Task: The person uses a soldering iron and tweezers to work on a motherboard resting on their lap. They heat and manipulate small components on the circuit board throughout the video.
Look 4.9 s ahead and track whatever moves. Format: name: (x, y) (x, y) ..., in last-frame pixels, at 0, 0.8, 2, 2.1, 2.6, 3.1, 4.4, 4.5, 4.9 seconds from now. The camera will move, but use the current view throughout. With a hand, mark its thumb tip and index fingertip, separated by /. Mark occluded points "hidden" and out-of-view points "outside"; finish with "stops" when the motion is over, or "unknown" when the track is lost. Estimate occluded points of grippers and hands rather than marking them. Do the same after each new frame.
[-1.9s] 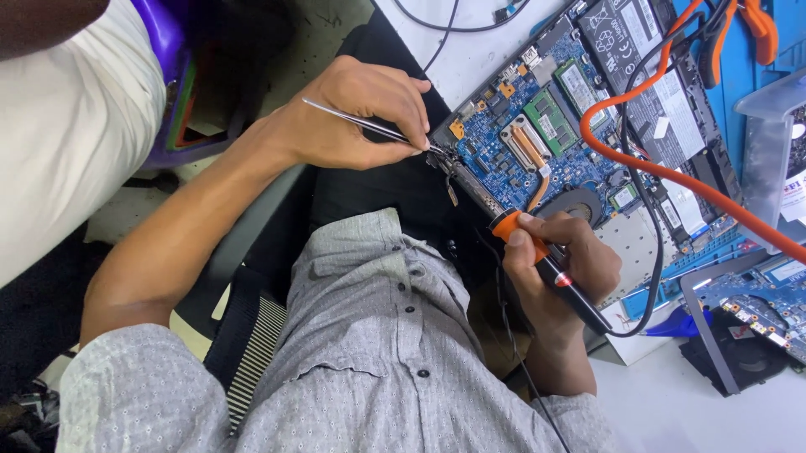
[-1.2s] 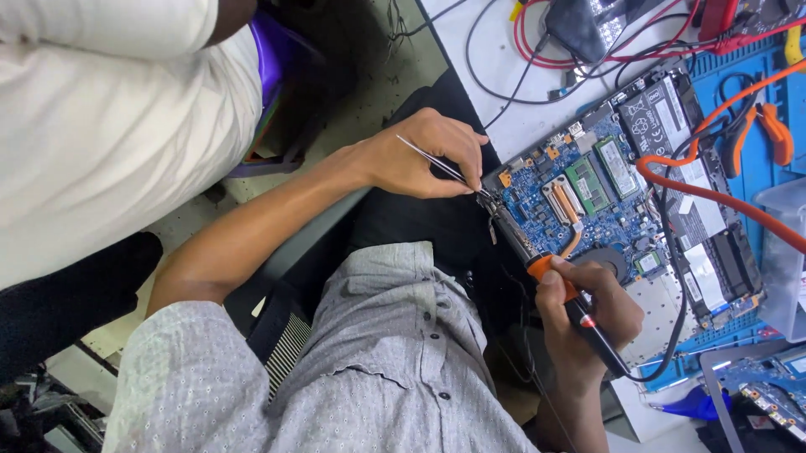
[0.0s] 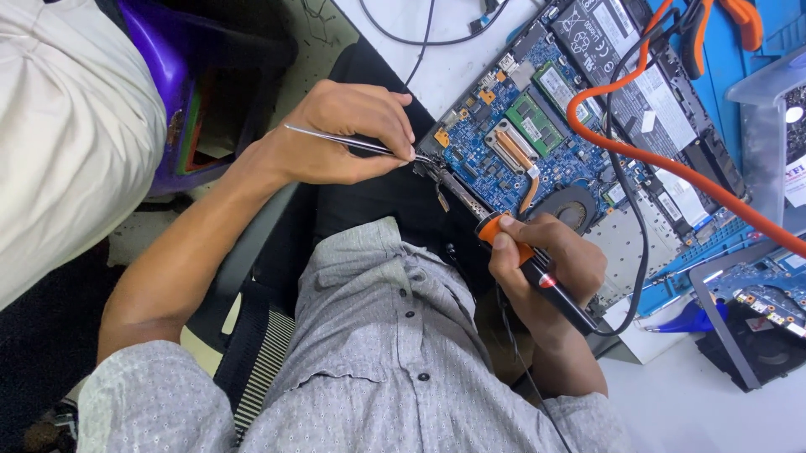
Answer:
metal tweezers: (356, 143) (353, 142) (340, 141) (339, 140) (341, 138) (352, 138) stops
orange and black soldering iron: (508, 240) (517, 240) (542, 235) (539, 236) (532, 236) (530, 237) (515, 230) stops
right hand: (502, 231)/(510, 244) (514, 233)/(524, 233) (555, 232)/(558, 228) (551, 234)/(556, 228) (540, 234)/(546, 228) (536, 236)/(544, 231) (521, 228)/(529, 223) (518, 229)/(528, 224) (513, 226)/(524, 227)

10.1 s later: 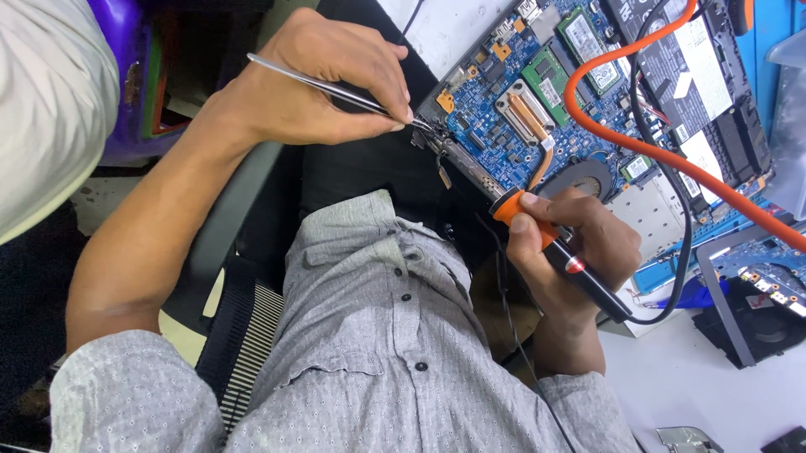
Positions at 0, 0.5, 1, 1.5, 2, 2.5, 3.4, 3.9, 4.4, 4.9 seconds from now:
metal tweezers: (339, 92) (340, 100) (342, 101) (340, 101) (339, 99) (340, 102) (339, 83) (326, 69) (324, 56) (323, 55)
orange and black soldering iron: (519, 215) (521, 214) (520, 214) (519, 213) (518, 214) (517, 214) (582, 209) (562, 203) (550, 200) (548, 201)
left hand: (412, 128)/(406, 123) (414, 130)/(404, 126) (415, 127)/(405, 127) (412, 126)/(405, 124) (412, 126)/(405, 124) (413, 127)/(406, 125) (415, 124)/(406, 113) (407, 113)/(397, 96) (408, 92)/(395, 72) (408, 86)/(395, 69)
right hand: (522, 209)/(536, 215) (523, 209)/(538, 215) (524, 209)/(538, 216) (525, 210)/(538, 215) (522, 211)/(536, 218) (522, 209)/(535, 218) (600, 241)/(593, 199) (551, 210)/(565, 188) (536, 209)/(555, 186) (539, 209)/(556, 186)

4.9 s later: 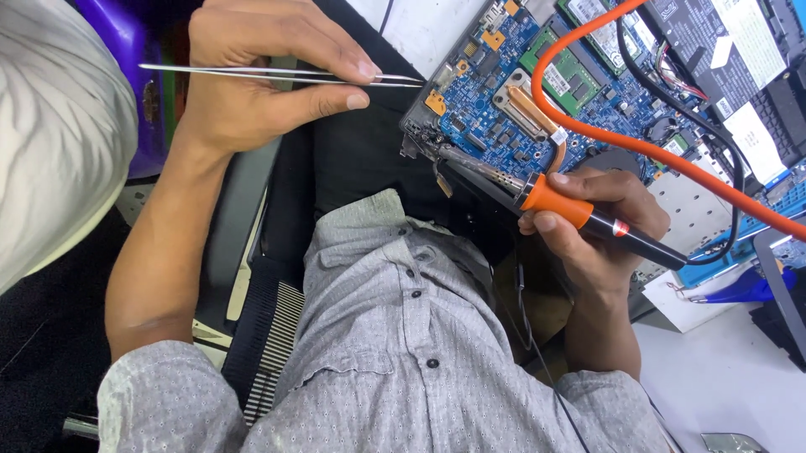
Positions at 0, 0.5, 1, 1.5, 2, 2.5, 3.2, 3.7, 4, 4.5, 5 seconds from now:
metal tweezers: (281, 74) (281, 74) (283, 80) (288, 85) (288, 85) (288, 86) (286, 85) (225, 63) (209, 62) (279, 107) (301, 107)
orange and black soldering iron: (552, 203) (548, 202) (556, 205) (559, 196) (569, 186) (575, 187) (579, 187) (608, 151) (618, 106) (611, 211) (579, 219)
left hand: (378, 95)/(361, 79) (379, 95)/(363, 80) (385, 109)/(366, 93) (386, 119)/(374, 101) (386, 120)/(373, 102) (386, 119)/(372, 104) (385, 119)/(371, 103) (301, 67)/(318, 33) (313, 41)/(326, 31) (352, 119)/(359, 107) (363, 125)/(376, 113)
right hand: (542, 212)/(561, 185) (537, 210)/(556, 185) (546, 211)/(563, 187) (544, 205)/(559, 175) (555, 196)/(569, 166) (561, 198)/(574, 167) (573, 198)/(583, 172) (606, 168)/(607, 128) (607, 117)/(625, 84) (617, 220)/(644, 197) (574, 232)/(619, 210)

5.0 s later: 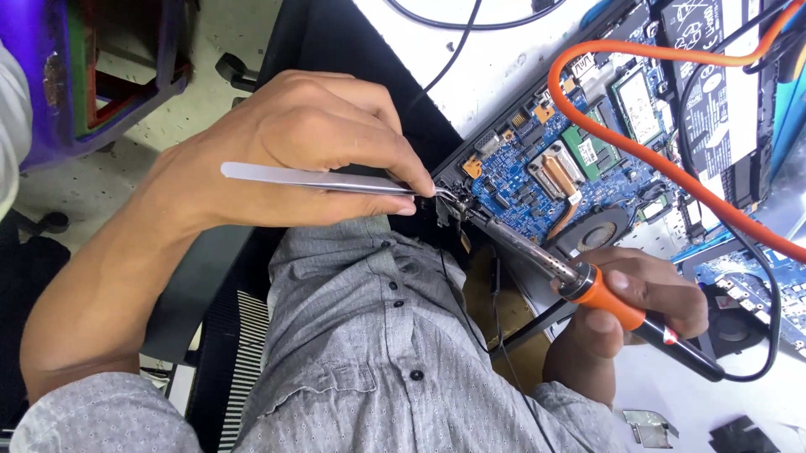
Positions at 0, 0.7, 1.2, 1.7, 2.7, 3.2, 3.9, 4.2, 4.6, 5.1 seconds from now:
metal tweezers: (340, 181) (344, 193) stops
orange and black soldering iron: (601, 296) (583, 289) (566, 295) (565, 299) (569, 293) (561, 300) stops
left hand: (417, 211)/(429, 195) (422, 207)/(430, 196) (422, 202)/(428, 190) (424, 198)/(429, 188) (417, 198)/(428, 191) stops
right hand: (600, 313)/(637, 292) (584, 306)/(613, 283) (558, 304)/(584, 290) (549, 305)/(578, 295) (567, 304)/(597, 292) (548, 306)/(577, 295) (543, 310)/(572, 300) stops

